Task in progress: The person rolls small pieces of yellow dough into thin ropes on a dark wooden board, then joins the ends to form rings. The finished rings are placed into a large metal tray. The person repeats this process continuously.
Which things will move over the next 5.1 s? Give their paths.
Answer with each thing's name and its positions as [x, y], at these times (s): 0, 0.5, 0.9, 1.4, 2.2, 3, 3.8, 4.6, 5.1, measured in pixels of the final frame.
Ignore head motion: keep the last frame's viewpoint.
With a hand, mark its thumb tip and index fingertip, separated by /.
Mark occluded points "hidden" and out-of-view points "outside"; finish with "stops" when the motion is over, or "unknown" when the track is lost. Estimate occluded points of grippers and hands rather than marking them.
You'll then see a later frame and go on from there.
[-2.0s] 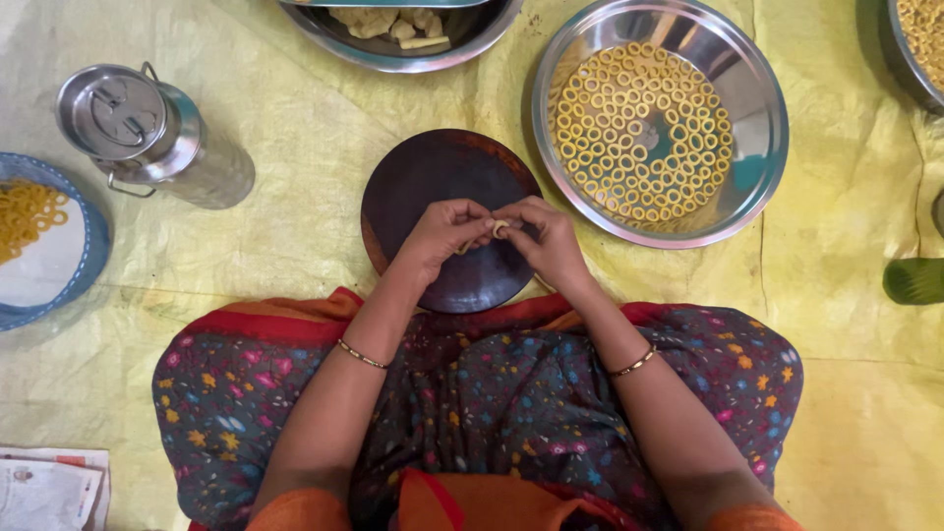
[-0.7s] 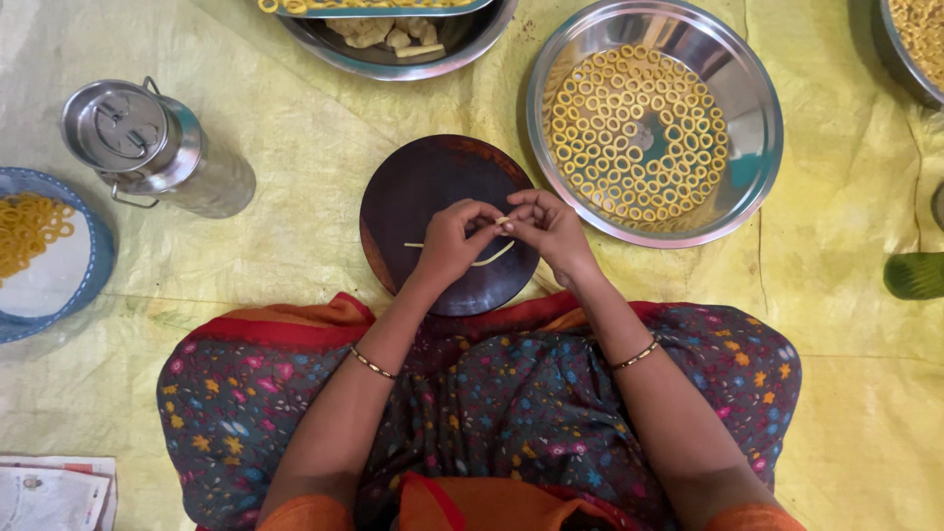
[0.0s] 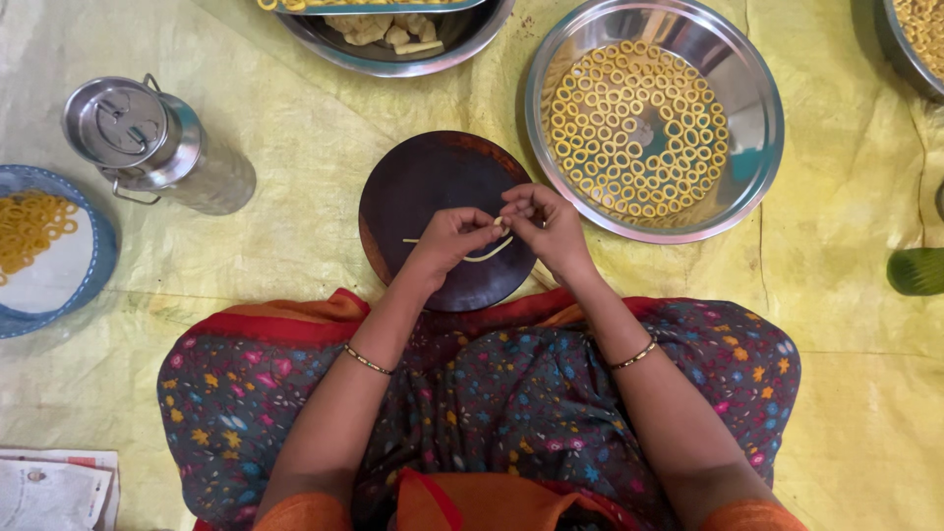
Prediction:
small yellow dough ring: [500, 223] [478, 213] [455, 232] [452, 268] [450, 309] [466, 284] [450, 242] [460, 250] [456, 251]
large round steel tray of dough rings: [653, 117] [653, 117] [653, 117] [653, 117] [653, 117] [653, 117] [671, 135] [670, 147] [663, 160]
left hand: [497, 231]/[499, 229] [472, 218]/[475, 219] [449, 234]/[459, 233] [433, 266]/[448, 270] [438, 307]/[447, 309] [456, 284]/[461, 282] [449, 248]/[452, 245] [442, 242]/[458, 245] [457, 259]/[456, 251]
right hand: [509, 218]/[506, 198] [503, 222]/[502, 211] [479, 328]/[475, 321] [482, 374]/[474, 352] [499, 396]/[471, 344] [503, 402]/[463, 358] [583, 213]/[582, 208] [602, 246]/[598, 240] [572, 236]/[573, 228]

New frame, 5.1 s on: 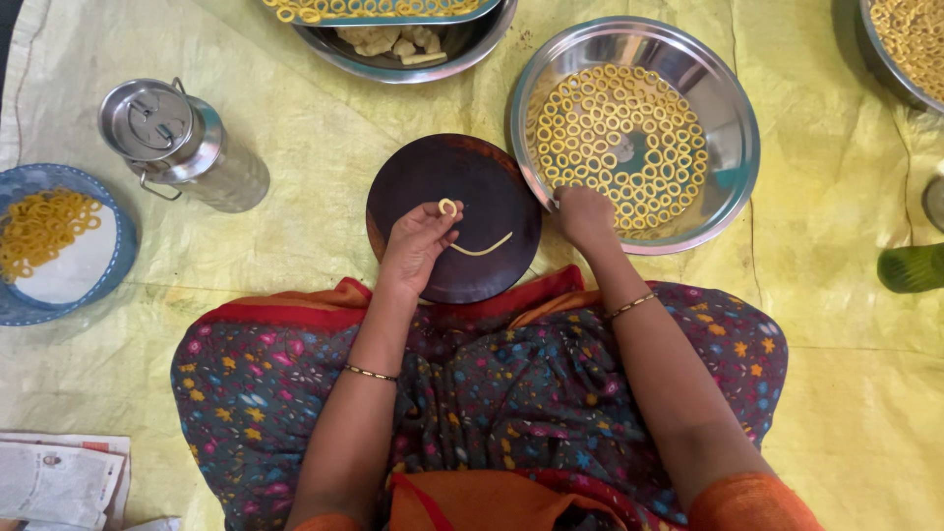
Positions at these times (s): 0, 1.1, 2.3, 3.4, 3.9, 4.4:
small yellow dough ring: [447, 208] [468, 219] [475, 221] [476, 224] [476, 229] [466, 221]
left hand: [447, 215]/[447, 209] [463, 220]/[473, 215] [471, 228]/[474, 222] [472, 228]/[474, 224] [472, 229]/[478, 231] [458, 214]/[466, 221]
right hand: [555, 209]/[557, 203] [478, 222]/[472, 217] [480, 223]/[476, 213] [483, 222]/[477, 200] [490, 219]/[483, 196] [490, 217]/[485, 201]

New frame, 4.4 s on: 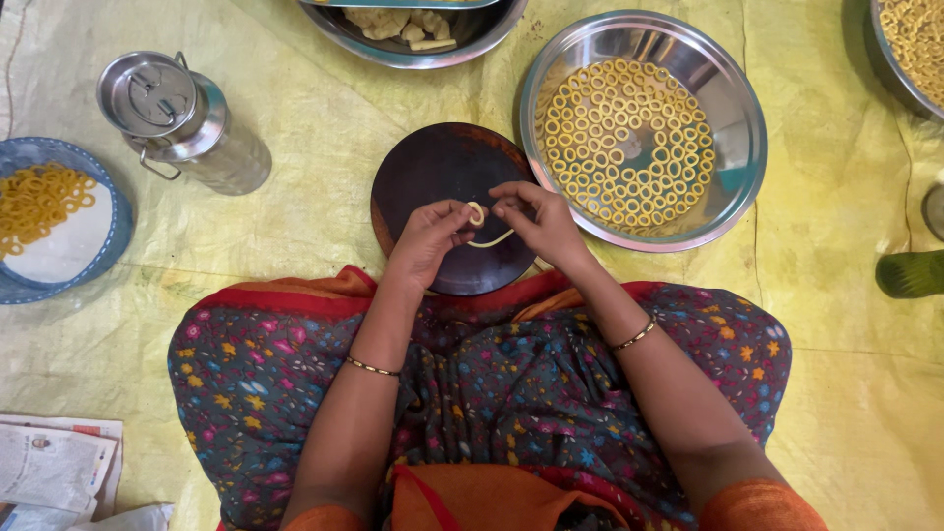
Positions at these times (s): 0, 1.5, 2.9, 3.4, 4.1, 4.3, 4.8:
small yellow dough ring: [475, 214] [632, 126] hidden hidden hidden hidden hidden
thin yellow dough rope: [476, 245] [476, 245] [479, 240] [480, 246] [467, 227] stops
left hand: [467, 206]/[475, 213] [483, 220]/[488, 221] [455, 217]/[452, 211] [432, 236]/[432, 220] [416, 238]/[413, 224] [426, 230]/[422, 218] [530, 260]/[505, 206]
right hand: [500, 211]/[495, 194] [637, 130]/[638, 124] [637, 155]/[646, 142] [533, 250]/[520, 228] [528, 217]/[527, 208] [520, 222]/[518, 204] [548, 190]/[549, 171]

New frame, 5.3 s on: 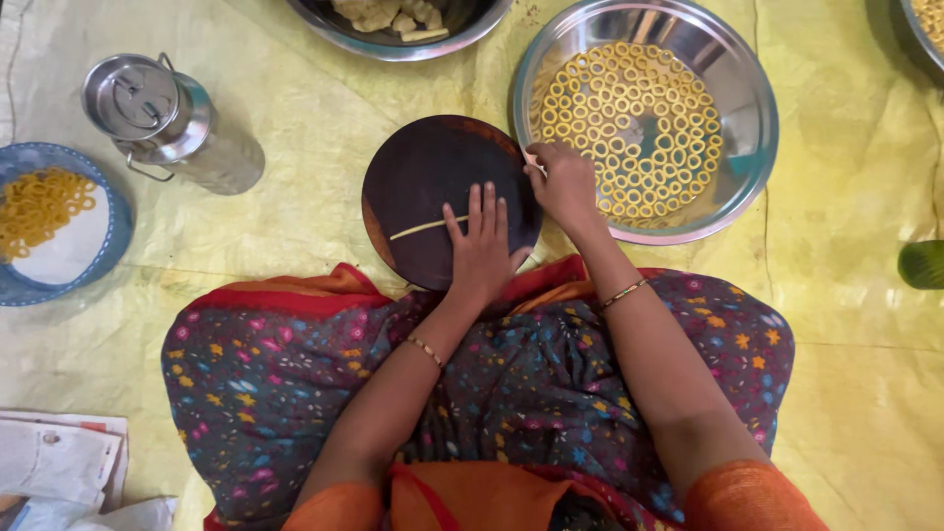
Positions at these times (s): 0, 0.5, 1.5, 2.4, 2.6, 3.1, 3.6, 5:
thin yellow dough rope: [441, 223] [448, 236] [470, 220] [481, 208] [474, 194] [474, 201] hidden [464, 229]
left hand: [528, 250]/[499, 198] [528, 287]/[502, 230] [468, 219]/[463, 200] [471, 215]/[480, 219] [465, 206]/[469, 206] [471, 204]/[477, 201] [476, 209]/[481, 206] [468, 216]/[459, 204]
right hand: [527, 168]/[529, 151] [520, 174]/[521, 164] [506, 207]/[504, 200] [506, 191]/[505, 183] [506, 194]/[503, 182] [485, 208]/[480, 196] [484, 204]/[488, 192] [496, 198]/[496, 185]

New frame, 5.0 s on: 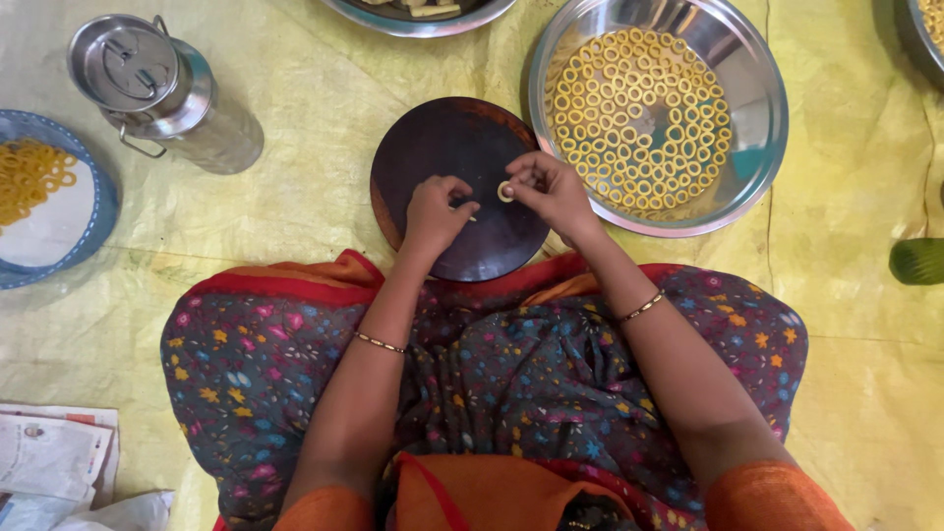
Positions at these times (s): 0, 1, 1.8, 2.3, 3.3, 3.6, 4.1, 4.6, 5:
thin yellow dough rope: [472, 218] hidden hidden [466, 210] [462, 212] [461, 212] [459, 211] [467, 214] [430, 210]
small yellow dough ring: [506, 192] [495, 197] [497, 203] [480, 187] [474, 186] [472, 185] [466, 191] [482, 184] [499, 184]
left hand: [477, 205]/[468, 192] [492, 198]/[492, 185] [487, 198]/[495, 202] [468, 185]/[478, 189] [469, 192]/[473, 186] [464, 184]/[468, 189] [459, 183]/[463, 189] [457, 177]/[477, 185] [482, 191]/[499, 192]
right hand: [508, 188]/[509, 174] [505, 196]/[502, 176] [505, 192]/[502, 176] [544, 168]/[539, 153] [574, 199]/[586, 198] [564, 190]/[573, 194] [553, 186]/[564, 179] [505, 186]/[509, 170] [511, 184]/[511, 177]

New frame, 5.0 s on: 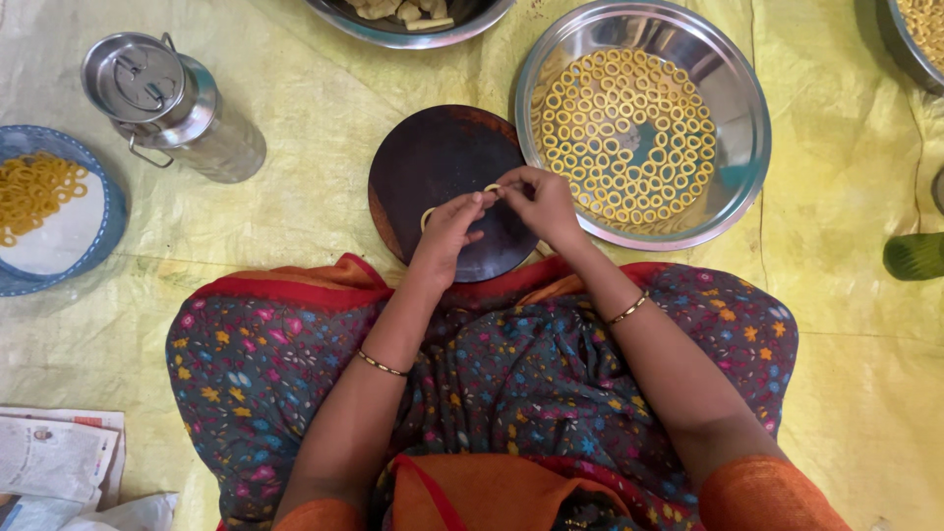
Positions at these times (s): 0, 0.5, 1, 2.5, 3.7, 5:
thin yellow dough rope: [426, 217] [448, 218] [469, 219] [467, 219] [483, 210] [508, 193]
small yellow dough ring: [493, 190] [654, 123] [645, 150] [643, 164] hidden hidden
left hand: [476, 197]/[493, 198] [465, 198]/[476, 199] [466, 197]/[474, 199] [464, 199]/[466, 193] [484, 202]/[487, 201] [485, 198]/[489, 201]
right hand: [505, 190]/[505, 184] [651, 128]/[658, 121] [644, 155]/[645, 150] [649, 171]/[640, 163] [503, 212]/[497, 184] [538, 189]/[532, 181]

